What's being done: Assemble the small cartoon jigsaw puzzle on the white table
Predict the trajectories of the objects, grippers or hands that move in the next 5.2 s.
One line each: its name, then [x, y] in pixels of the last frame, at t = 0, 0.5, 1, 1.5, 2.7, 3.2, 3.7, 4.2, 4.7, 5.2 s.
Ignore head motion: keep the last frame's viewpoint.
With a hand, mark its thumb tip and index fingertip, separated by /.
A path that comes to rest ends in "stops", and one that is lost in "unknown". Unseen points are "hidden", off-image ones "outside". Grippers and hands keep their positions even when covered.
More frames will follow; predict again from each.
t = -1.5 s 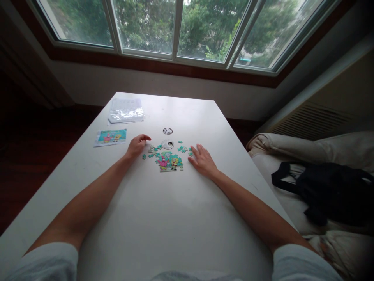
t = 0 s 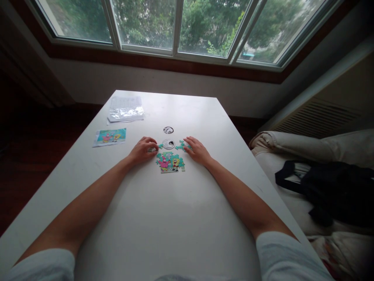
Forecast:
small jigsaw piece: hidden hidden hidden hidden hidden hidden [156, 146] [168, 150] [173, 154] [176, 164]
left hand: [157, 151]/[158, 151] [156, 152]/[157, 149] [155, 151]/[156, 149] [156, 150]/[158, 149] [155, 148]/[155, 146] [155, 149]/[156, 148] [157, 147]/[160, 145] [168, 151]/[168, 151] [171, 157]/[171, 157] [170, 163]/[170, 160]
right hand: [184, 148]/[183, 140] [184, 148]/[183, 140] [184, 148]/[183, 140] [184, 148]/[182, 140] [184, 149]/[183, 141] [184, 149]/[183, 141] [185, 148]/[184, 140] [176, 154]/[175, 153] [176, 155]/[177, 155] [180, 165]/[179, 165]

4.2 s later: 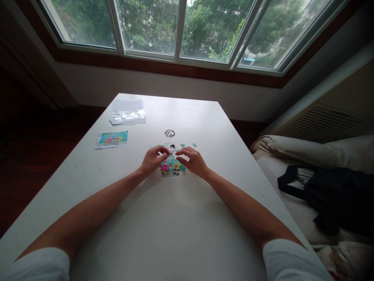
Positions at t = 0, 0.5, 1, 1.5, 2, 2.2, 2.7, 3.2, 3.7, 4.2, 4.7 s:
small jigsaw piece: [169, 154] [175, 158] [178, 168] [178, 168] [178, 169] [178, 169] [178, 169] [180, 171] [181, 174] stops
left hand: [169, 154]/[169, 154] [172, 161]/[172, 161] [171, 166]/[171, 163] [171, 166]/[171, 163] [171, 166]/[171, 164] [171, 166]/[171, 163] [171, 166]/[171, 163] [171, 166]/[171, 164] [171, 165]/[172, 163] [172, 168]/[174, 167] [151, 149]/[152, 147]
right hand: [177, 158]/[176, 157] [177, 158]/[178, 159] [181, 168]/[180, 169] [182, 168]/[181, 169] [181, 168]/[180, 168] [182, 169]/[180, 169] [180, 168]/[182, 167] [178, 168]/[182, 166] [190, 152]/[188, 149] [196, 147]/[193, 148] [194, 147]/[192, 148]

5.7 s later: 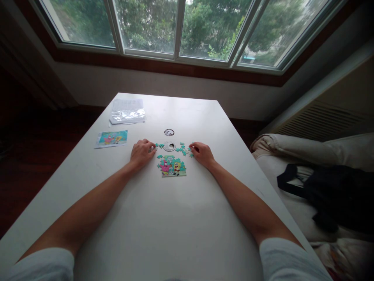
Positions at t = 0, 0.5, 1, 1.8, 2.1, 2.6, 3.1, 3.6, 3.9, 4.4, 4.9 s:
small jigsaw piece: hidden hidden [155, 150] [158, 151] [161, 156] [164, 163] [165, 167] stops
left hand: [155, 150]/[155, 148] [155, 150]/[155, 149] [156, 151]/[156, 149] [158, 153]/[158, 152] [161, 157]/[161, 157] [164, 164]/[163, 164] [164, 167]/[162, 166] [165, 167]/[159, 167] [163, 161]/[158, 162] [151, 152]/[148, 153] [152, 153]/[152, 152]
right hand: [192, 148]/[189, 149] [191, 149]/[189, 149] [191, 149]/[188, 150] [176, 166]/[173, 162] [176, 168]/[173, 161] [177, 165]/[175, 159] stops

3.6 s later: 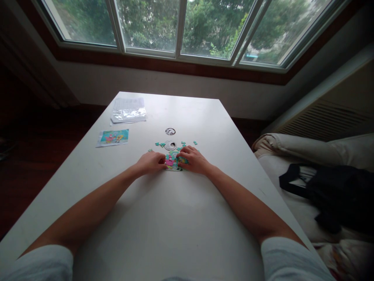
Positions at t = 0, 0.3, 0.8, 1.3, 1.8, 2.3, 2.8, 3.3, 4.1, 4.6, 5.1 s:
small jigsaw piece: [150, 151] [150, 151] [150, 151] [153, 154] [155, 152] [160, 152] [168, 153] [176, 157] [191, 167] stops
left hand: [166, 166]/[161, 166] [164, 160]/[159, 161] [152, 151]/[149, 152] [153, 152]/[153, 151] [154, 153]/[155, 151] [160, 154]/[161, 152] [170, 154]/[168, 153] [175, 161]/[175, 161] [180, 177]/[187, 171] stops
right hand: [179, 164]/[177, 158] [179, 164]/[177, 158] [178, 164]/[177, 158] [178, 164]/[177, 158] [178, 164]/[177, 158] [179, 164]/[176, 158] [177, 160]/[177, 158] [180, 154]/[181, 156] [193, 166]/[195, 168] [192, 167]/[196, 169] [191, 170]/[194, 169]

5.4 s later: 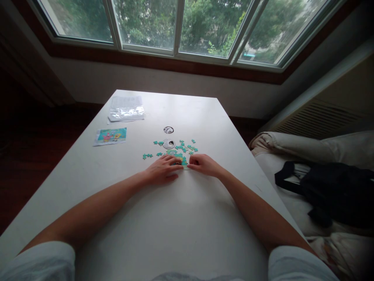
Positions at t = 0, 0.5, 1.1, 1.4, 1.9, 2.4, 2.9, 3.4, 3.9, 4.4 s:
small jigsaw piece: hidden [191, 152] [191, 152] [189, 149] [187, 149] [179, 151] [174, 155] [160, 160] [160, 163] [159, 163]
left hand: [177, 175]/[185, 170] [164, 154]/[166, 148] [163, 152]/[165, 147] [162, 152]/[164, 146] [160, 149]/[162, 146] [166, 152]/[168, 152] [172, 157]/[173, 154] [159, 159]/[161, 158] [157, 164]/[160, 162] [158, 164]/[158, 164]
right hand: [188, 166]/[193, 167] [196, 150]/[197, 154] [191, 152]/[188, 148] [188, 150]/[186, 147] [188, 150]/[188, 149] [177, 152]/[180, 149] [174, 157]/[177, 156] [174, 160]/[173, 159] stops

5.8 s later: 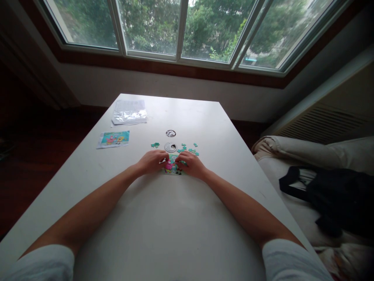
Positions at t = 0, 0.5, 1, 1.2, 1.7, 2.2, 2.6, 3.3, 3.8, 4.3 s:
left hand: [167, 161]/[166, 163] [171, 165]/[175, 161] [170, 164]/[171, 165] [170, 163]/[170, 165] [158, 150]/[160, 144] [154, 150]/[162, 148] [154, 149]/[157, 149] [161, 156]/[164, 157] stops
right hand: [177, 163]/[176, 164] [197, 145]/[196, 143] [193, 149]/[191, 147] [191, 151]/[189, 150] [190, 153]/[187, 151] stops

